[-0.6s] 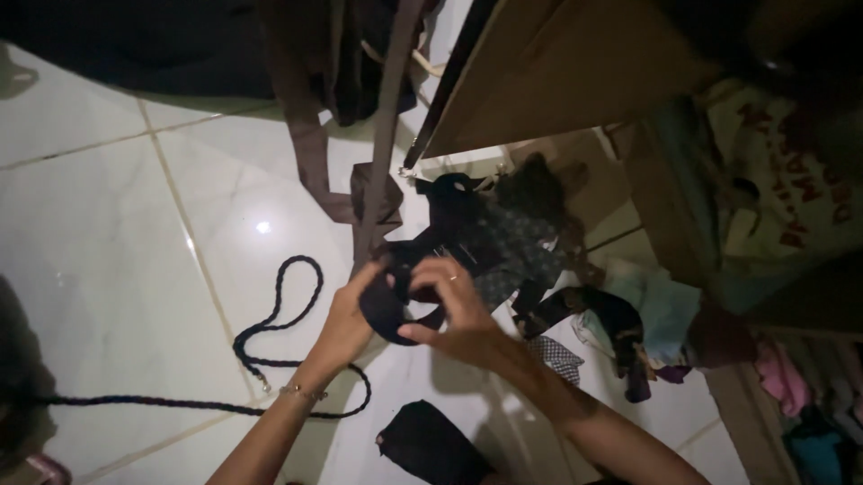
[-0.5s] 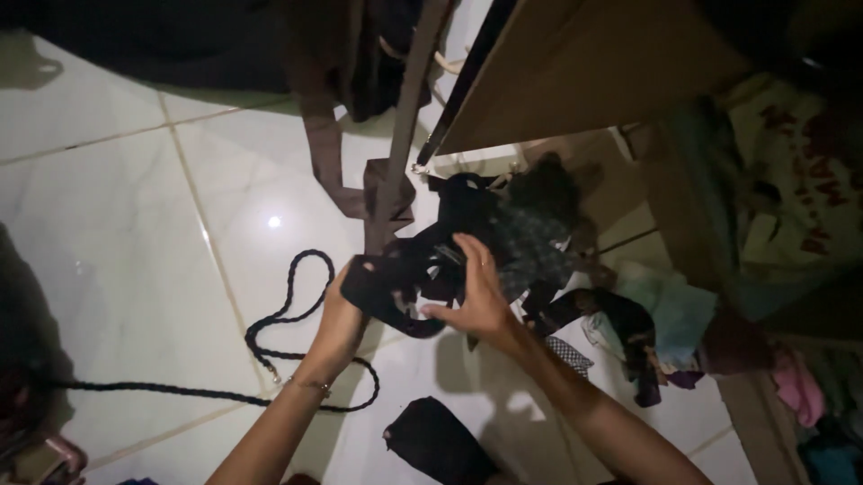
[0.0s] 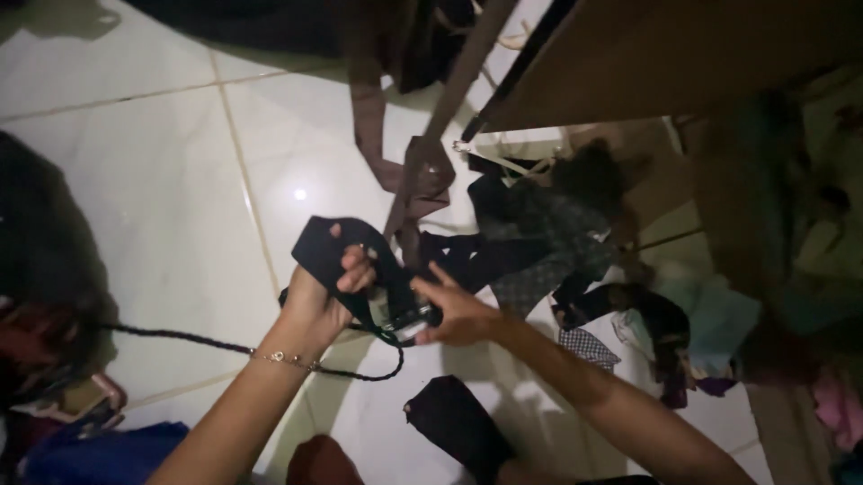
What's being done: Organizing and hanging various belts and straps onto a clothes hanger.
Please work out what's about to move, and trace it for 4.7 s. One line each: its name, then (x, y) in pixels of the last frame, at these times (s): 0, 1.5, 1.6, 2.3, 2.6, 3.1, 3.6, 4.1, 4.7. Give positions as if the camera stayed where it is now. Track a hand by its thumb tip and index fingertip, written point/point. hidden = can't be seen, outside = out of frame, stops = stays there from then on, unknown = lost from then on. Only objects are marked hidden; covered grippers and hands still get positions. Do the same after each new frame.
black belt with metal buckle: (361, 276) (254, 305) (285, 324) (315, 291) (314, 296) (334, 306) (365, 282) stops
left hand: (331, 224)/(340, 243) (154, 282)/(178, 313) (220, 302)/(253, 316) (153, 295)/(200, 304) (158, 281)/(233, 308) (221, 304)/(297, 310) (345, 323)/(337, 295) (326, 324)/(342, 311) (332, 333)/(346, 312)
right hand: (419, 343)/(411, 283) (419, 221)/(350, 265) (389, 241)/(320, 286) (405, 253)/(372, 248) (428, 247)/(393, 263) (408, 270)/(410, 247) (398, 283)/(393, 267) (413, 265)/(394, 254) (433, 233)/(391, 232)

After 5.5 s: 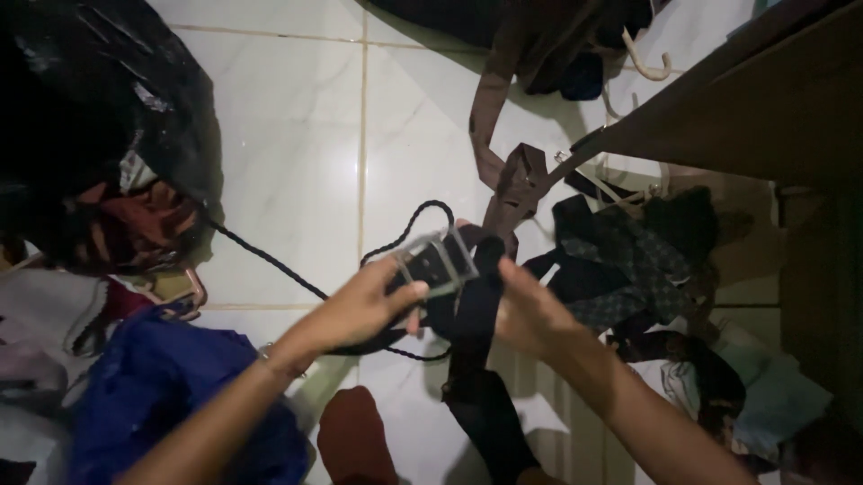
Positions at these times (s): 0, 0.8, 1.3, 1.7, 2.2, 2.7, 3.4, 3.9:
black belt with metal buckle: (452, 280) (28, 123) hidden hidden hidden hidden hidden hidden
black plastic bag: (101, 128) (60, 170) (128, 162) (134, 141) (139, 136) stops
bunch of black and dark checked fabric straps: (620, 263) hidden hidden hidden hidden (582, 281) (560, 277) (539, 295)
left hand: (427, 290)/(437, 272) (68, 274)/(7, 267) outside outside outside (311, 329)/(326, 294) (452, 323)/(471, 252) (419, 269)/(426, 267)
right hand: (499, 261)/(454, 229) outside (42, 269)/(2, 271) (74, 202)/(11, 156) (247, 276)/(200, 258) (555, 313)/(557, 285) (526, 318)/(528, 285) (548, 317)/(553, 282)

